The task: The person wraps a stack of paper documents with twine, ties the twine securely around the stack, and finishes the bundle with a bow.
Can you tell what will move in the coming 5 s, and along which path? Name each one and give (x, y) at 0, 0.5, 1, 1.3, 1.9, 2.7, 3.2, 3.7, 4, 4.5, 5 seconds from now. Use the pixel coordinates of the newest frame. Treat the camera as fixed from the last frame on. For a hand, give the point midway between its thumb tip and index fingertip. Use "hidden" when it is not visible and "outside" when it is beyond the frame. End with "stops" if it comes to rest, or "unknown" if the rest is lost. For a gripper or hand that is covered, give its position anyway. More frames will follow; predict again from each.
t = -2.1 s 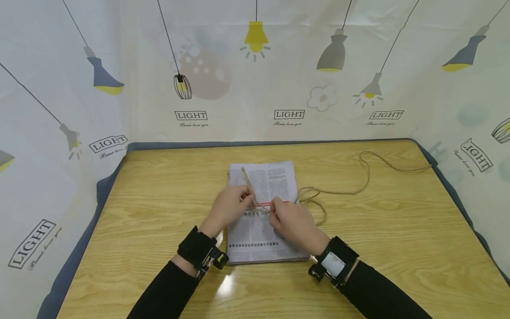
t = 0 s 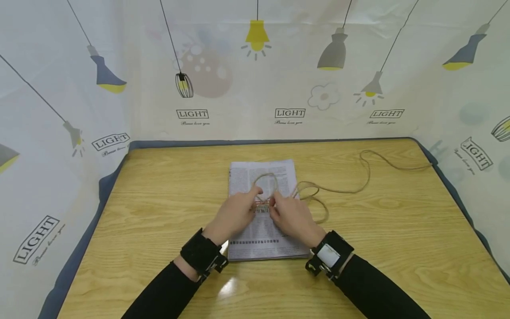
tan twine: (301, 189) (295, 198) (293, 201) (287, 196) (282, 198) (279, 196) (278, 206) (254, 197) (254, 200) (251, 198) (250, 202)
left hand: (259, 199) (254, 209) (237, 215) (206, 222) (211, 223) (195, 246) (233, 219) (198, 241) (220, 233) (223, 238) (234, 269)
right hand: (273, 201) (321, 187) (331, 189) (342, 182) (321, 182) (314, 179) (298, 178) (288, 166) (282, 160) stops

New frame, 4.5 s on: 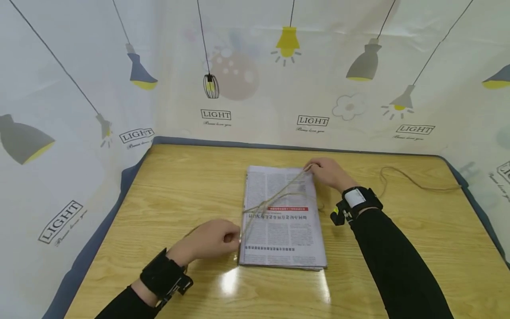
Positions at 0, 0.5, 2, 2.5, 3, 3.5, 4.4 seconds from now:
tan twine: (267, 204) (265, 207) (277, 183) (293, 191) (291, 201) (289, 207) (287, 208)
left hand: (236, 240) (245, 274) (241, 199) (215, 205) (185, 198) (194, 201) (276, 203)
right hand: (306, 166) (302, 165) (325, 220) (345, 218) (346, 223) (339, 226) (289, 218)

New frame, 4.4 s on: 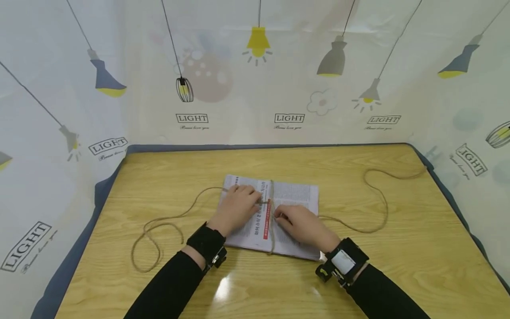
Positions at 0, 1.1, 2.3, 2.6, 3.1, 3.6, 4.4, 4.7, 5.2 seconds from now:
stack of newspapers: (270, 215) (267, 218) (266, 220) (267, 222) (266, 223) (266, 225) (265, 232) (264, 214) (264, 208)
tan twine: (272, 206) (271, 214) (270, 216) (270, 217) (269, 218) (269, 221) (267, 228) (267, 212) (268, 209)
left hand: (260, 202) (242, 205) (223, 209) (224, 206) (222, 210) (223, 212) (222, 221) (218, 208) (216, 211)
right hand: (274, 216) (287, 217) (313, 220) (315, 217) (313, 214) (310, 211) (307, 210) (309, 194) (314, 201)

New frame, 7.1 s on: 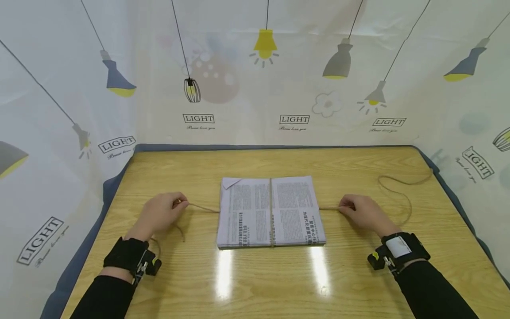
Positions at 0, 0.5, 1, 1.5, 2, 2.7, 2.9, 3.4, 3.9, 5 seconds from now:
tan twine: (272, 210) (272, 210) (271, 210) (272, 210) (232, 186) (264, 162) (268, 162) (273, 178) (272, 190) (272, 200)
left hand: (193, 203) (181, 199) (174, 194) (193, 176) (237, 172) (230, 174) (236, 185) (243, 196) (243, 200) (248, 203)
right hand: (336, 207) (336, 203) (334, 195) (286, 182) (233, 176) (283, 135) (299, 125) (364, 118) (374, 155) (369, 196)

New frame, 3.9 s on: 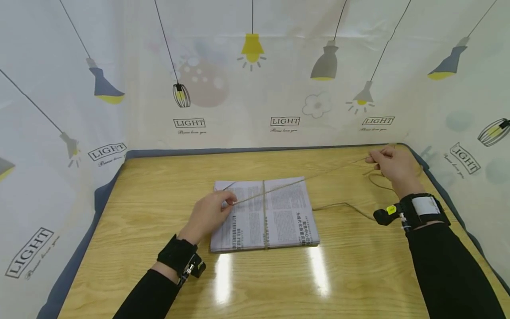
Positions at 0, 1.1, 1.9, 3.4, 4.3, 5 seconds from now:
tan twine: (265, 192) (265, 202) (265, 195) (314, 198) (265, 196) (272, 195)
left hand: (237, 203) (242, 206) (247, 199) (301, 191) (257, 179) (284, 172)
right hand: (364, 154) (361, 195) (354, 210) (317, 196) (326, 178) (302, 173)

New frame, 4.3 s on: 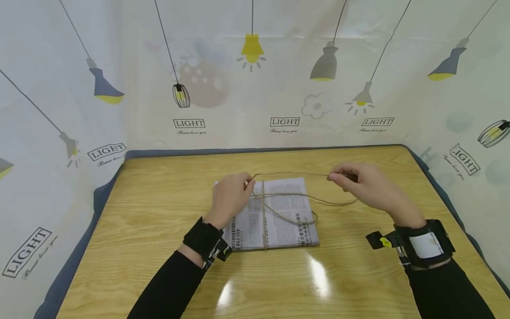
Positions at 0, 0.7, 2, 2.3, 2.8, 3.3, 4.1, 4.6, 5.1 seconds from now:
left hand: (257, 180) (283, 173) (260, 201) (259, 201) (257, 196) (258, 196) stops
right hand: (325, 179) (301, 174) (269, 168) (262, 182) (256, 175) (270, 209) (263, 209) (265, 204) (270, 209)

